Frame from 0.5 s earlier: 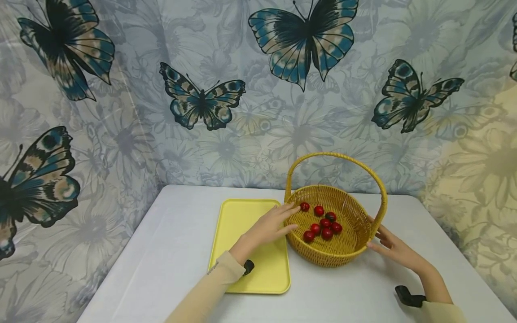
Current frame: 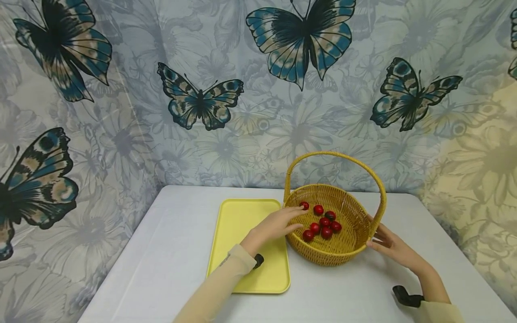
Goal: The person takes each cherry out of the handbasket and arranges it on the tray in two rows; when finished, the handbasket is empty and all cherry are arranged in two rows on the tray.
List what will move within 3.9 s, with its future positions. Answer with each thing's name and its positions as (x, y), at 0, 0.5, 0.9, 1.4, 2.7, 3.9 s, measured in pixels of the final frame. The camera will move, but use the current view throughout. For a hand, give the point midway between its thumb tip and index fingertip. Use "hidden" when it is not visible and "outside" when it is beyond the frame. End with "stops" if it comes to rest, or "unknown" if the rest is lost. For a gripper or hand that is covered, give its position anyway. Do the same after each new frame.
red cherry: (308, 235) (308, 235) (308, 235) (308, 235) (318, 225) (280, 214)
left hand: (313, 220) (320, 227) (319, 231) (319, 235) (328, 227) (290, 215)

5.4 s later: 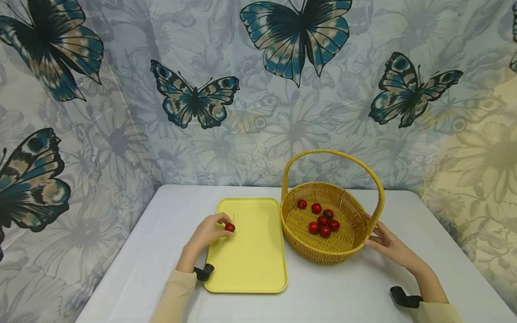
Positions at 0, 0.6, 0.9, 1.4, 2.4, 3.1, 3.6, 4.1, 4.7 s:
left hand: (238, 230) (236, 231) (236, 228) (234, 226) (250, 222) (285, 220) (303, 216) (314, 211) (315, 207)

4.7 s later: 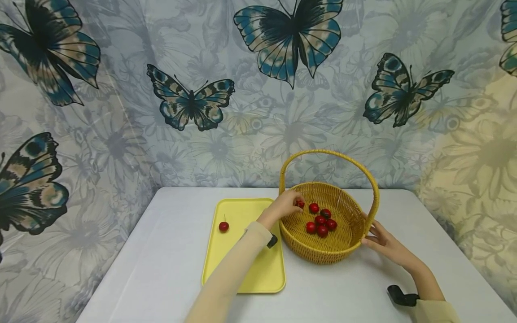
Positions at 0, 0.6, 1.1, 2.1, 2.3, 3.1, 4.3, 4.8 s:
red cherry: (300, 204) (300, 204) (300, 205) (305, 216) (295, 213) (293, 213) (247, 221) (236, 225)
left hand: (311, 207) (312, 209) (310, 209) (313, 205) (312, 204) (308, 200) (261, 206) (249, 210)

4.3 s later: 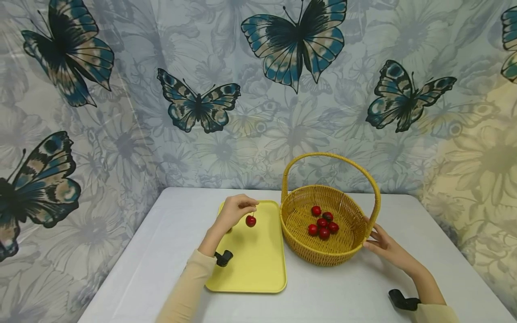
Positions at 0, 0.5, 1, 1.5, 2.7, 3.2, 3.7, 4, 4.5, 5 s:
red cherry: (250, 221) (239, 225) stops
left hand: (264, 207) (252, 211) (249, 214) (248, 214) (247, 213) (248, 213) (252, 208) (260, 206) (278, 209) (296, 216)

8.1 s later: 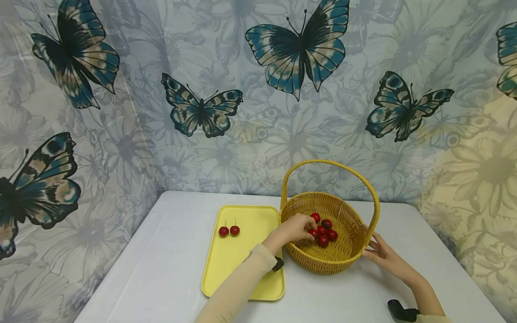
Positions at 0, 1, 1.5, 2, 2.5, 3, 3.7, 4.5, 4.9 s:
red cherry: (313, 233) (309, 226) (297, 226) (279, 223) (263, 221) (253, 222) (247, 227) stops
left hand: (323, 237) (320, 229) (309, 229) (290, 225) (274, 222) (262, 223) (256, 229) stops

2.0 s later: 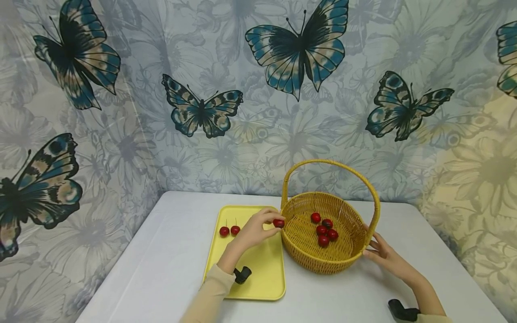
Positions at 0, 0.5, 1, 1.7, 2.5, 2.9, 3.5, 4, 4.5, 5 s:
red cherry: (279, 223) (263, 220) (254, 222) (248, 227) stops
left hand: (291, 225) (274, 222) (263, 223) (256, 228) (255, 231) (256, 229) (271, 227) (290, 229) (306, 231) (313, 233)

